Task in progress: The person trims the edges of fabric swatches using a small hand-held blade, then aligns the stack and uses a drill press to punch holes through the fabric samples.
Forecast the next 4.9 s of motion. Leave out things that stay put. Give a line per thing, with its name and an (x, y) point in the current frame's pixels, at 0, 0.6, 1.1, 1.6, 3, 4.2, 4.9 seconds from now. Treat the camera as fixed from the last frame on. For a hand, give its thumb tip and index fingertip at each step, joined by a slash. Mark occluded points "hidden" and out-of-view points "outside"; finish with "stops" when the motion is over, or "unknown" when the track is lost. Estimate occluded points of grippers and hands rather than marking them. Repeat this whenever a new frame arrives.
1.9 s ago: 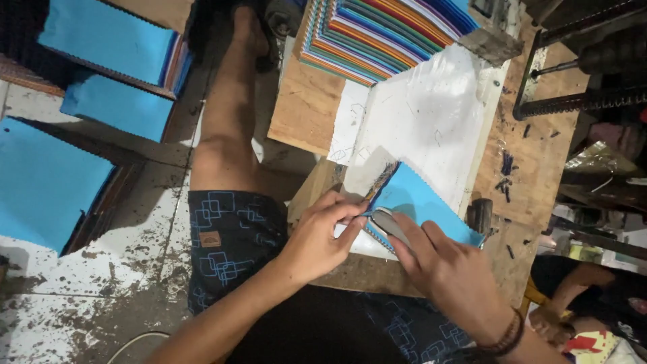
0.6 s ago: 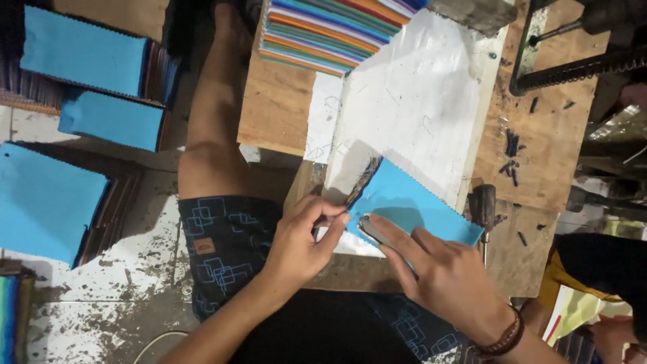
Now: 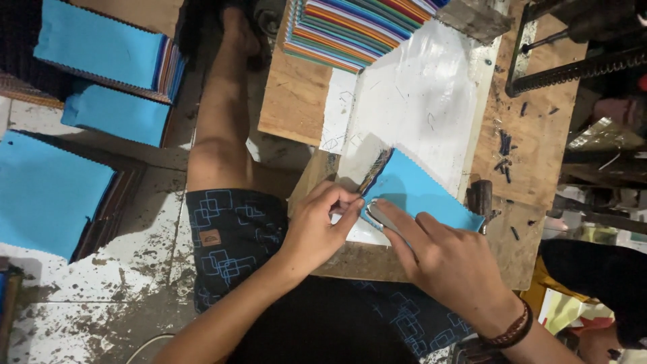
grey plier stapler: (390, 220) (392, 210) (395, 208) (397, 213) (407, 220) (402, 212) (398, 205)
left hand: (360, 205)/(355, 206) (360, 203)/(356, 208) (362, 204)/(361, 204) (358, 207)/(355, 203) (364, 219)/(378, 197) (364, 210)/(375, 189) (364, 205)/(371, 190)
right hand: (386, 236)/(380, 202) (382, 232)/(375, 203) (391, 228)/(384, 205) (399, 229)/(387, 211) (392, 238)/(392, 206) (401, 220)/(393, 210) (404, 221)/(393, 212)

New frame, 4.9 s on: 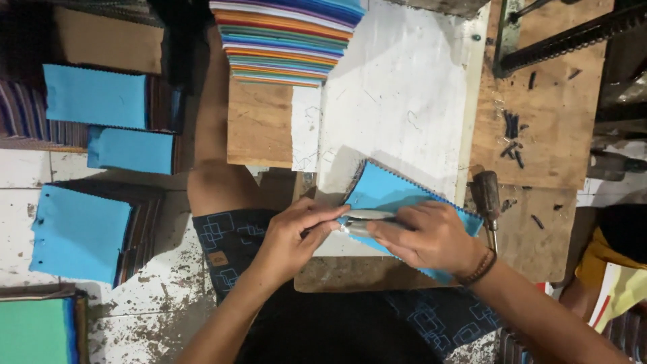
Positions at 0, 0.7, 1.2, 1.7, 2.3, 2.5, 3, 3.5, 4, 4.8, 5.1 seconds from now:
blue-topped fabric swatch stack with binder clip: (404, 204) (397, 223) (401, 225) (404, 220) (407, 219) (407, 211) (408, 215) (406, 216) (380, 207) (398, 252) (403, 249)
grey plier stapler: (374, 221) (407, 222) (382, 232) (380, 228) (379, 227) (375, 227) (378, 226) (379, 228) (382, 240) (423, 262) (423, 262)
left hand: (339, 225)/(345, 208) (340, 231)/(344, 208) (334, 234)/(335, 225) (344, 237)/(344, 231) (351, 235)/(344, 230) (341, 226)/(333, 220) (343, 225)/(344, 221) (338, 223)/(344, 216) (328, 231)/(327, 219) (336, 231)/(326, 229) (332, 228)/(323, 225)
right hand: (381, 237)/(369, 229) (406, 249)/(400, 232) (377, 256)/(380, 237) (382, 250)/(381, 233) (383, 247)/(381, 232) (383, 246)/(379, 232) (386, 245)/(382, 232) (384, 247)/(383, 234) (375, 246)/(364, 225) (346, 230)/(344, 226) (357, 219)/(342, 228)

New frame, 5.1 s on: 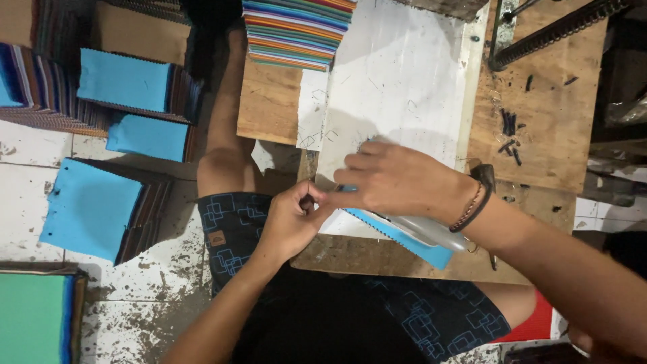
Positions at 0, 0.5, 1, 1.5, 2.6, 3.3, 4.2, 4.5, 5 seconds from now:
blue-topped fabric swatch stack with binder clip: (399, 224) (410, 218) (405, 222) (398, 224) (399, 191) (398, 189) (403, 186) (398, 195) (413, 202)
grey plier stapler: (423, 229) (423, 229) (423, 229) (423, 229) (392, 203) (368, 200) (379, 192) (385, 193) (531, 188)
left hand: (332, 204)/(323, 203) (331, 212)/(325, 207) (337, 207)/(329, 207) (333, 205)/(327, 203) (348, 189)/(355, 186) (349, 189)/(357, 180) (348, 191)/(346, 180) (347, 191)/(343, 175) (352, 211)/(358, 190)
right hand: (355, 190)/(341, 198) (342, 197)/(343, 203) (357, 187)/(346, 190) (356, 192)/(351, 187) (387, 236)/(388, 205) (373, 215)/(367, 192) (386, 209)/(370, 186) (383, 205)/(372, 179) (524, 181)/(526, 161)

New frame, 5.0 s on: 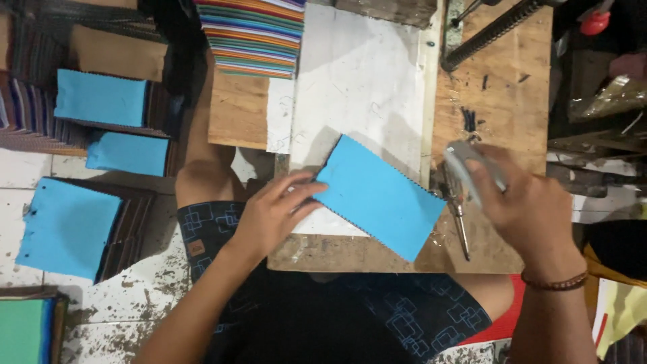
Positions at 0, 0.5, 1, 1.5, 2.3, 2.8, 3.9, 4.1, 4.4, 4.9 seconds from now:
blue-topped fabric swatch stack with binder clip: (378, 196) (377, 182) (375, 184) (376, 185) (373, 163) (370, 164) (374, 166) (371, 166) (365, 167) (373, 166)
grey plier stapler: (475, 172) (479, 169) (493, 173) stops
left hand: (320, 209)/(323, 187) (296, 148)/(308, 127) (294, 138)/(295, 127) (289, 137)/(290, 123) (355, 242)/(354, 200) (344, 244)/(343, 195) (371, 260)/(361, 213) (370, 258)/(367, 216) (363, 260)/(365, 218) (363, 255)/(366, 221)
right hand: (475, 169)/(479, 150) (479, 159)/(480, 151) (374, 112)/(361, 109) (444, 155)/(444, 148) (397, 237)/(393, 210) (394, 239)/(400, 214) (408, 234)/(402, 212) (397, 206)/(416, 158) (368, 148)/(378, 102) (340, 158)/(343, 112)

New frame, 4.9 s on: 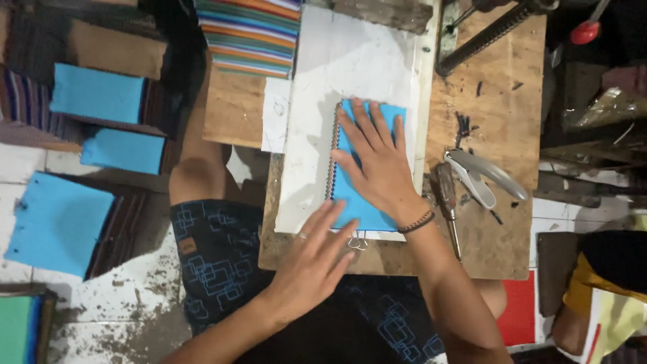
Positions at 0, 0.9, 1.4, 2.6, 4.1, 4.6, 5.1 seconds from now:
blue-topped fabric swatch stack with binder clip: (368, 166) (383, 169) (376, 168) (365, 138) (381, 49) (380, 48) (388, 44)
left hand: (356, 254)/(359, 221) (341, 225)/(329, 179) (343, 249)/(343, 216) (346, 215)/(337, 178) (350, 82)/(352, 38) (345, 75)/(348, 42) (354, 68)/(355, 48)
right hand: (335, 156)/(340, 112) (461, 204)/(446, 166) (410, 232)/(417, 204) (413, 154)/(416, 126) (429, 58)/(430, 46) (429, 66)/(432, 48) (423, 95)/(446, 71)

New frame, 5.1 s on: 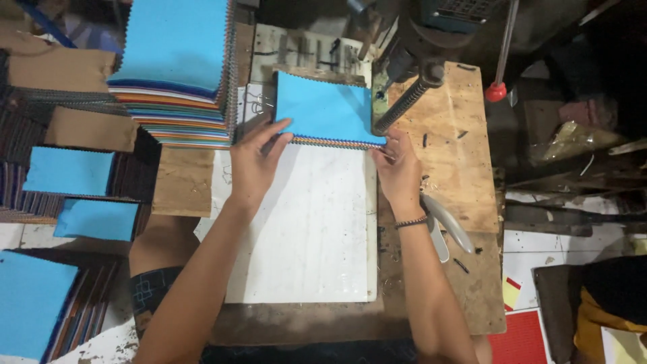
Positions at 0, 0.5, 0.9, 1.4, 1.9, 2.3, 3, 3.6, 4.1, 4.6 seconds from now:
drill press feed handle with red knobs: (503, 56) (503, 56) (503, 56) (503, 56) (503, 56) (560, 8) outside (547, 12) (484, 61) (477, 37)
left hand: (295, 136)/(292, 120) (294, 145)/(292, 121) (289, 144)/(291, 120) (287, 143)/(277, 111) (361, 137)/(350, 107) (367, 117)/(368, 98) (367, 116)/(367, 97) (362, 120)/(364, 97) (357, 121)/(360, 98) (356, 119)/(356, 97)
right hand: (371, 151)/(388, 129) (370, 148)/(388, 138) (371, 151)/(388, 139) (376, 148)/(385, 138) (560, 66)/(563, 52) unknown

